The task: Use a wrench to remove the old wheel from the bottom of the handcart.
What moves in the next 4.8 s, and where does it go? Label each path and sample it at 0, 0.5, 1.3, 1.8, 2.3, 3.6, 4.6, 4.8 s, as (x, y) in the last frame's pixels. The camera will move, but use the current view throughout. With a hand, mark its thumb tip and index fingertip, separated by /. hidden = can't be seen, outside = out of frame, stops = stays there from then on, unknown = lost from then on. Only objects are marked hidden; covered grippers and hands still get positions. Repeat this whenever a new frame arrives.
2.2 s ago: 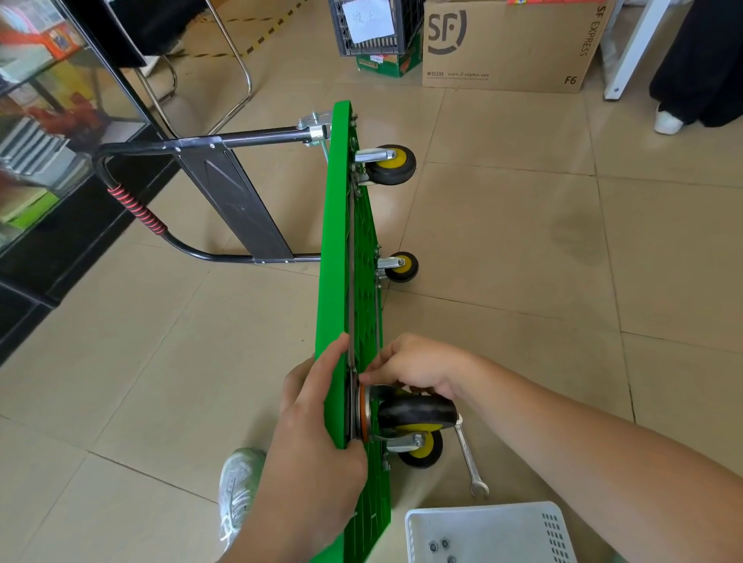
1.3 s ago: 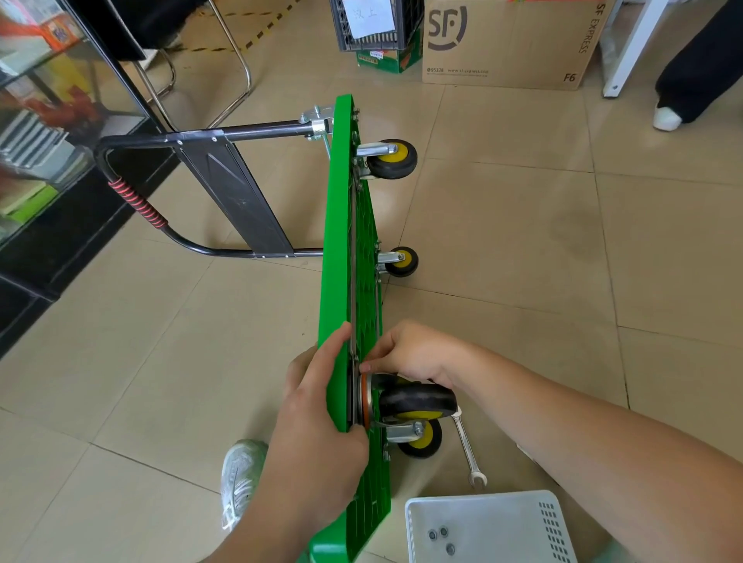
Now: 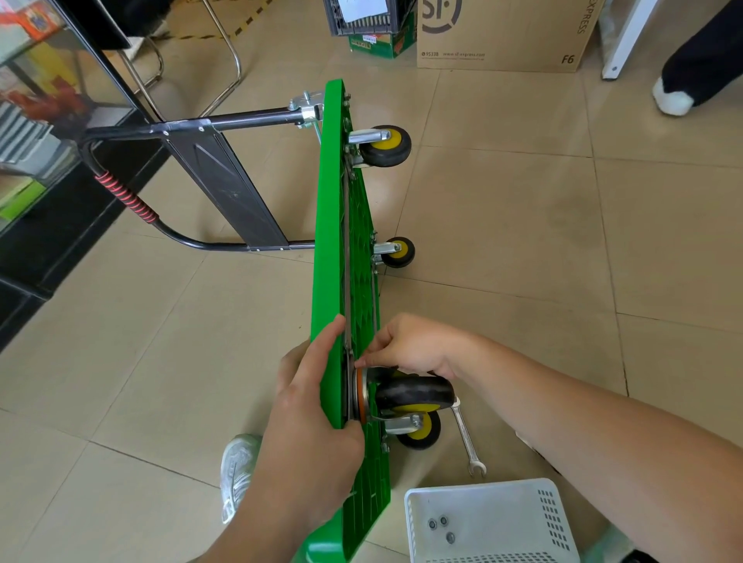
black and yellow swivel caster with grey plate: (405, 392) (404, 392) (405, 393) (405, 393) (406, 402) (408, 407) (384, 391) (387, 391)
small steel hex nut: hidden hidden hidden hidden (425, 341) hidden (426, 508) (426, 508)
left hand: (351, 422)/(352, 318) (351, 421)/(351, 315) (350, 421)/(351, 315) (348, 422)/(349, 317) (349, 428)/(344, 317) (348, 423)/(340, 312) (366, 409)/(338, 314) (361, 392)/(340, 320)
right hand: (348, 361)/(359, 366) (354, 361)/(357, 363) (355, 361)/(360, 365) (364, 365)/(359, 360) (424, 360)/(420, 347) (474, 506)/(476, 486) (382, 429)/(357, 371) (387, 428)/(359, 373)

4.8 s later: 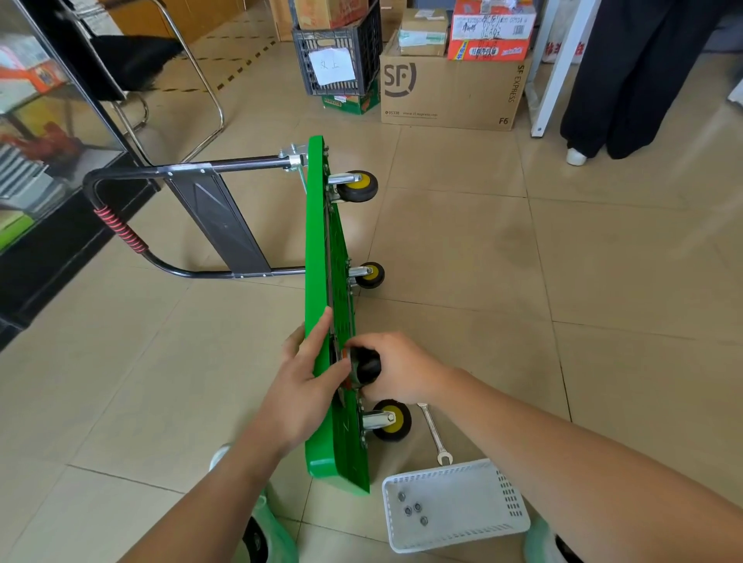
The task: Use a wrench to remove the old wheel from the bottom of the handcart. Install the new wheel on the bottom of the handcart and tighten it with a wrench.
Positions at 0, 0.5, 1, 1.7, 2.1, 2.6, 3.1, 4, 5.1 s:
black and yellow swivel caster with grey plate: (365, 366) (393, 383) (402, 397) (428, 333) (425, 328) (429, 334) (437, 338) (472, 370) (472, 370)
black and yellow swivel caster with shiny plate: (501, 422) (501, 422) (501, 422) (501, 422) (501, 422) (501, 422) (501, 422) (497, 411) (454, 364)
left hand: (346, 357)/(331, 302) (333, 373)/(319, 322) (334, 386)/(322, 333) (355, 385)/(344, 316) (356, 390)/(346, 315) (352, 388)/(346, 316) (354, 386)/(347, 317) (355, 391)/(353, 319) (344, 394)/(335, 313)
right hand: (365, 393)/(343, 353) (391, 395)/(377, 355) (434, 415)/(441, 405) (435, 411)/(447, 413) (431, 408)/(445, 416) (437, 415)/(450, 421) (441, 418)/(457, 417) (489, 433)/(510, 416) (445, 381)/(459, 354)

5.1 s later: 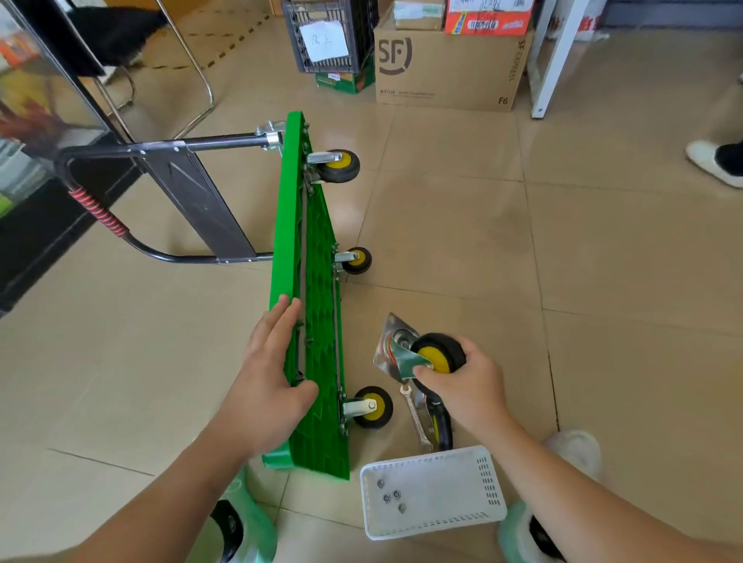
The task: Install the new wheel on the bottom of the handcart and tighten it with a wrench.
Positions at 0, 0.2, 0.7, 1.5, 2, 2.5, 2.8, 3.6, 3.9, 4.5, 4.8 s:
black and yellow swivel caster with shiny plate: (421, 353) (390, 363) (363, 365) (353, 366) (349, 369) (349, 368) (348, 366) (340, 353) stops
left hand: (305, 384)/(297, 298) (304, 385)/(288, 298) (305, 384)/(270, 297) (305, 385)/(272, 298) (307, 387)/(271, 298) (305, 385)/(266, 294) (301, 387)/(267, 297) (306, 379)/(266, 297) (305, 366)/(267, 295) (301, 363)/(271, 289) (301, 362)/(274, 288)
right hand: (415, 371)/(431, 343) (386, 379)/(400, 338) (366, 386)/(368, 338) (353, 387)/(354, 345) (347, 388)/(347, 347) (348, 397)/(344, 353) (351, 401)/(342, 356) (351, 382)/(327, 336) (351, 380)/(328, 336) (353, 379)/(332, 331) (349, 382)/(335, 322)

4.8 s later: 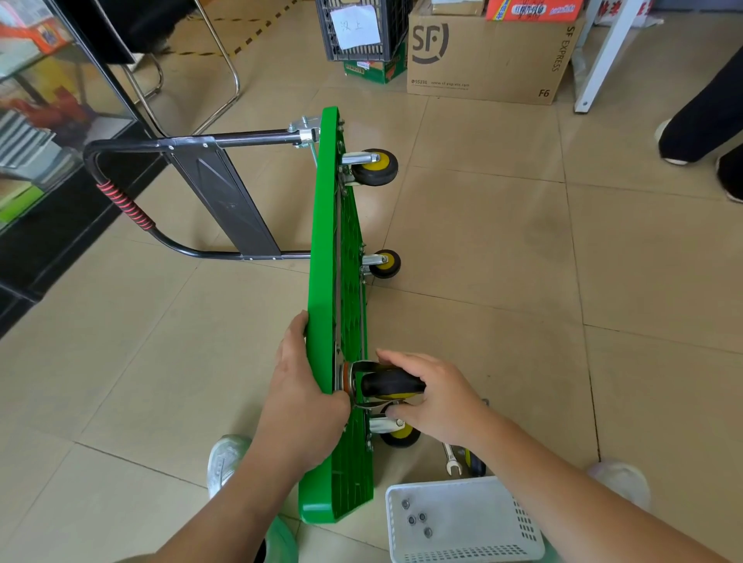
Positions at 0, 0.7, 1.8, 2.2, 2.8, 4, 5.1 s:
small steel hex nut: (406, 504) (406, 504) (408, 471) (408, 457) (359, 343) (345, 343) (343, 345)
left hand: (339, 395)/(311, 311) (348, 392)/(315, 315) (350, 391)/(328, 305) (350, 388)/(323, 302) (339, 395)/(319, 304) (335, 395)/(317, 300) (335, 395)/(316, 299)
right hand: (387, 414)/(374, 347) (432, 498)/(437, 483) (410, 491)/(408, 500) (406, 470)/(403, 454) (359, 355)/(356, 337) (336, 357)/(340, 335) (338, 357)/(343, 338)

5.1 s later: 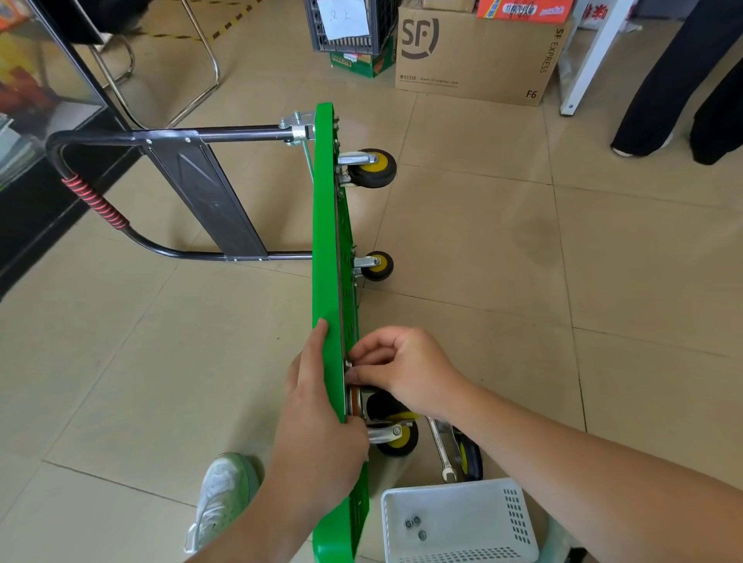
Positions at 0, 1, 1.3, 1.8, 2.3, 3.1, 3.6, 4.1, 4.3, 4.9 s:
black and yellow swivel caster with shiny plate: (384, 406) (371, 409) (372, 411) (359, 407) (359, 408) (364, 407) (375, 412) (386, 410) stops
right hand: (344, 376)/(349, 356) (346, 361)/(347, 381) (348, 372)/(346, 361) (347, 360)/(348, 362) (345, 361)/(347, 364) (348, 363)/(353, 368) (356, 367)/(348, 358) (350, 368)/(359, 373) (349, 368)/(366, 376) (349, 370)/(351, 359)

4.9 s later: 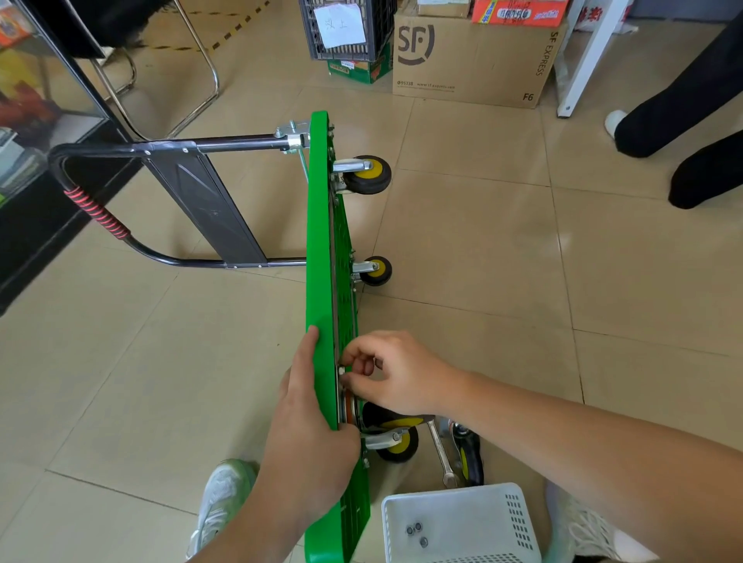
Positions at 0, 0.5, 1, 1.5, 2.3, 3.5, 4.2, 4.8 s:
small steel hex nut: (418, 527) (418, 527) (418, 527) (418, 527) (418, 527) (418, 527) (401, 511) (385, 496)
left hand: (339, 434)/(318, 322) (339, 436)/(320, 323) (337, 434)/(316, 323) (336, 436)/(316, 323) (337, 434)/(315, 326) (353, 418)/(316, 330) stops
right hand: (344, 377)/(346, 366) (339, 374)/(349, 382) (346, 376)/(351, 370) (338, 372)/(348, 383) (344, 374)/(352, 377) (424, 532)/(432, 543) (427, 520)/(419, 519) (376, 520)/(379, 489)

